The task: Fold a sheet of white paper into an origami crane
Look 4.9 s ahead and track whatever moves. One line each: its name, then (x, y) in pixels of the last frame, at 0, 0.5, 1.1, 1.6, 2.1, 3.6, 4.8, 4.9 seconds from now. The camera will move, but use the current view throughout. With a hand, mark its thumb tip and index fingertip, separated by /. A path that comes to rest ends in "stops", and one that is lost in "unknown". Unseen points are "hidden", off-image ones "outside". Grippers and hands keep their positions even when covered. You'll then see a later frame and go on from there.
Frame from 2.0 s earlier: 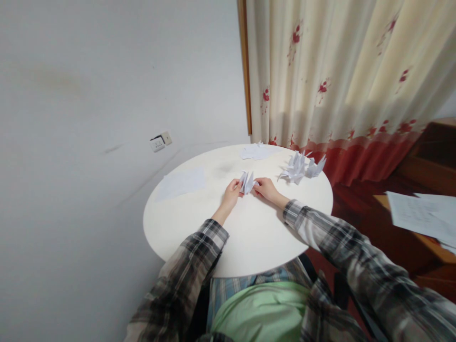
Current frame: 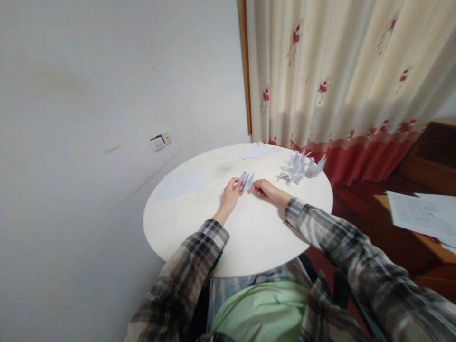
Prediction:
right hand: (253, 185)/(255, 189) (253, 188)/(258, 186) (253, 188)/(257, 188) (249, 180)/(255, 181) (250, 186)/(248, 181) (250, 185)/(251, 187) stops

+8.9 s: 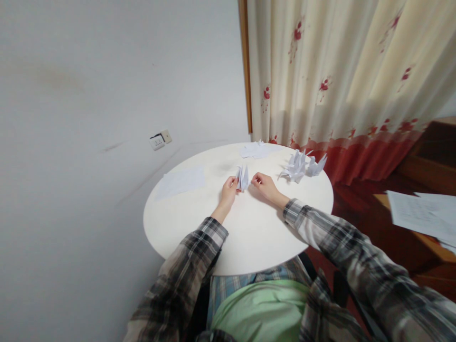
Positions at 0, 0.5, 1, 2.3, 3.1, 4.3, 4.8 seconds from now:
right hand: (253, 182)/(253, 184) (252, 182)/(253, 184) (252, 182)/(252, 184) (253, 182)/(252, 184) (253, 180)/(253, 181) (246, 185)/(245, 192) (247, 183)/(248, 190)

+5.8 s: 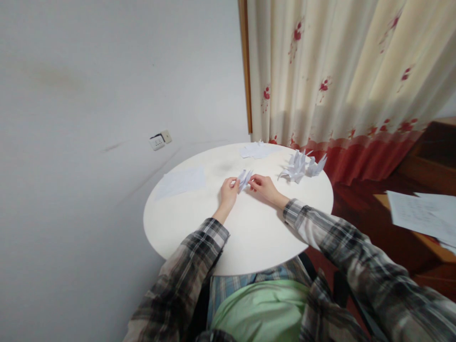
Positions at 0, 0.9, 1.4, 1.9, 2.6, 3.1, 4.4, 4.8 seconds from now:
right hand: (248, 182)/(247, 184) (249, 181)/(249, 179) (250, 180)/(250, 179) (251, 179)/(251, 177) (251, 179)/(252, 173) (250, 182)/(250, 185) (254, 181)/(250, 180) (252, 178)/(249, 184)

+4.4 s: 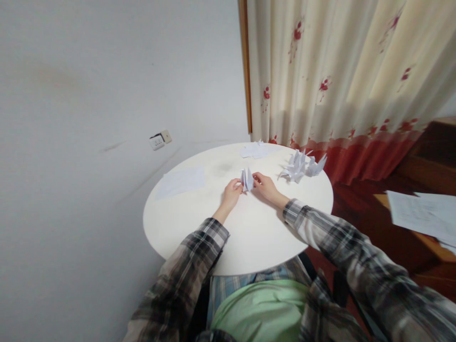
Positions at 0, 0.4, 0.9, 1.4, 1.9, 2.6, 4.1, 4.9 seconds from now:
right hand: (254, 181)/(250, 180) (252, 177)/(249, 184) (251, 177)/(251, 186) (251, 182)/(251, 183) (251, 182)/(253, 185) (251, 178)/(253, 182) (245, 185)/(248, 183) (249, 180)/(249, 179)

